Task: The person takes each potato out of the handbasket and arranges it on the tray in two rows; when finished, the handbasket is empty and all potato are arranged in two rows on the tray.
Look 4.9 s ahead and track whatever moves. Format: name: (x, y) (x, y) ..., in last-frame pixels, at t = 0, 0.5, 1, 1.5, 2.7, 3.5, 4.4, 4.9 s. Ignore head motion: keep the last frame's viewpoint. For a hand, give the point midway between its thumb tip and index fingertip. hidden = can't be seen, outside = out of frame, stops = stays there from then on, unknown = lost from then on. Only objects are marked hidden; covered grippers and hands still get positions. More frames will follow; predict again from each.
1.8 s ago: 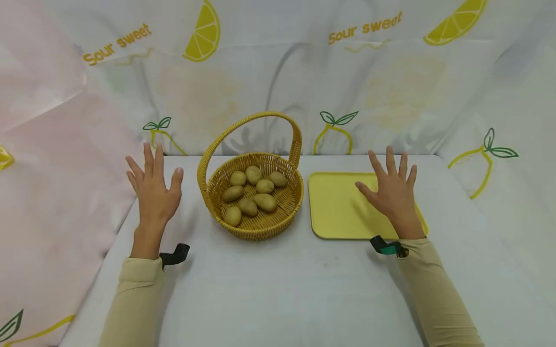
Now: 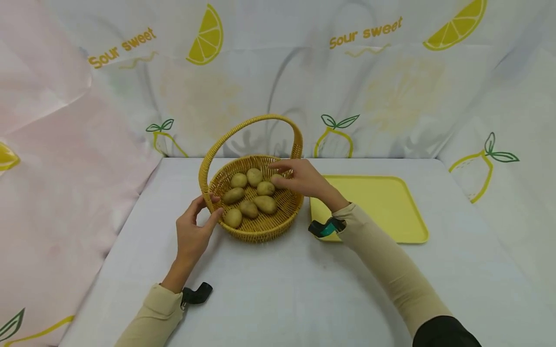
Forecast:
oblong brown potato: (234, 196) (234, 196) (234, 196) (233, 198) (243, 181) (262, 177) (294, 178) (311, 179)
right hand: (264, 173) (244, 173) (226, 185) (224, 197) (236, 184) (254, 178) (287, 179) (305, 180)

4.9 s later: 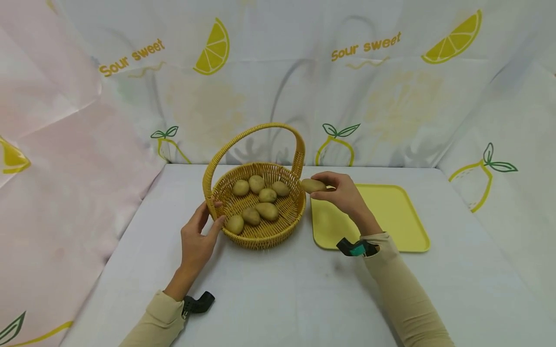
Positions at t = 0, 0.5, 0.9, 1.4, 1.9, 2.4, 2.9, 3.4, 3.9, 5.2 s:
oblong brown potato: (313, 186) (323, 184) (326, 187) (324, 191) stops
right hand: (306, 187) (315, 185) (319, 187) (318, 192) (318, 191) (311, 176) (281, 171) (263, 168) (253, 170) (235, 180)

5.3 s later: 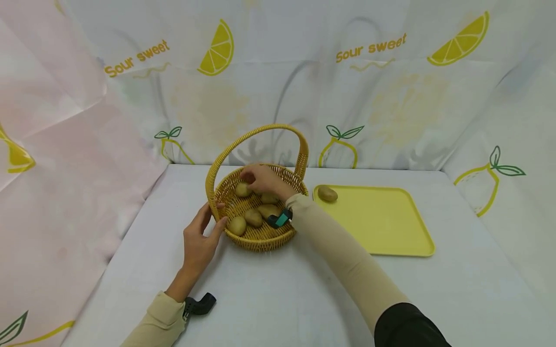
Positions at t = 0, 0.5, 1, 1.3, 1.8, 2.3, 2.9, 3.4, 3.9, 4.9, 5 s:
small round potato: (243, 190) (243, 196) (241, 191) (243, 186) (250, 182) (253, 178) (261, 178) (267, 179) (277, 182) (301, 186) (304, 187)
right hand: (237, 183) (233, 196) (230, 192) (232, 186) (240, 183) (244, 180) (251, 179) (258, 181) (269, 182) (292, 187) (295, 186)

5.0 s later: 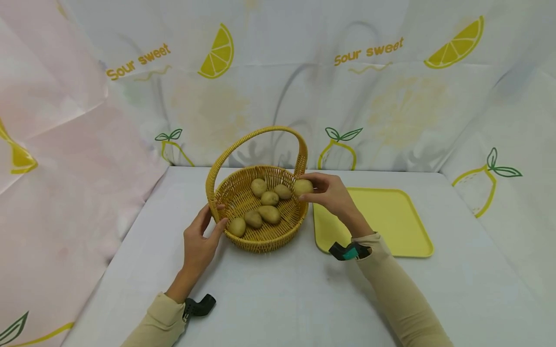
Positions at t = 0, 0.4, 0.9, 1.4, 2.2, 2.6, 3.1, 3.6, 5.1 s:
small round potato: (303, 188) (316, 188) (331, 189) (343, 187) (348, 192) (347, 195) stops
right hand: (295, 188) (307, 188) (323, 188) (336, 186) (341, 191) (341, 193) (340, 195) (341, 195) (329, 175)

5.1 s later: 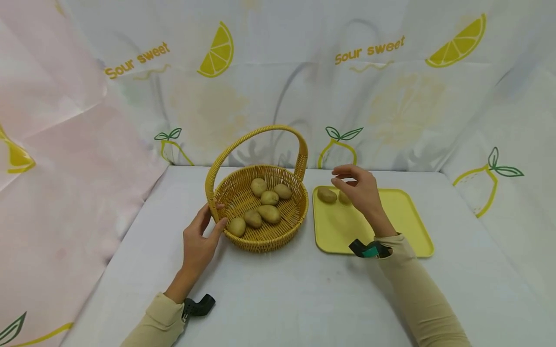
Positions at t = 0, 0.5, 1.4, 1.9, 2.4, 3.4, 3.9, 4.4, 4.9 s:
right hand: (329, 174) (294, 173) (255, 169) (250, 174) (250, 183) (244, 187) (245, 185) (246, 183) (253, 182)

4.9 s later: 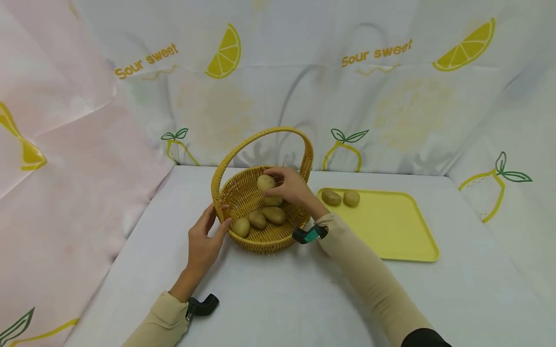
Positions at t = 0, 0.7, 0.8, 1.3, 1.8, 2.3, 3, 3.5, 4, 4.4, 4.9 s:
plump pale potato: (266, 183) (275, 182) (278, 183) (288, 185) (301, 185) (319, 187) (342, 188) (359, 189) (371, 191) (374, 194) (373, 198)
right hand: (258, 183) (269, 183) (271, 183) (281, 184) (295, 185) (312, 186) (337, 187) (354, 188) (366, 190) (369, 193) (370, 197)

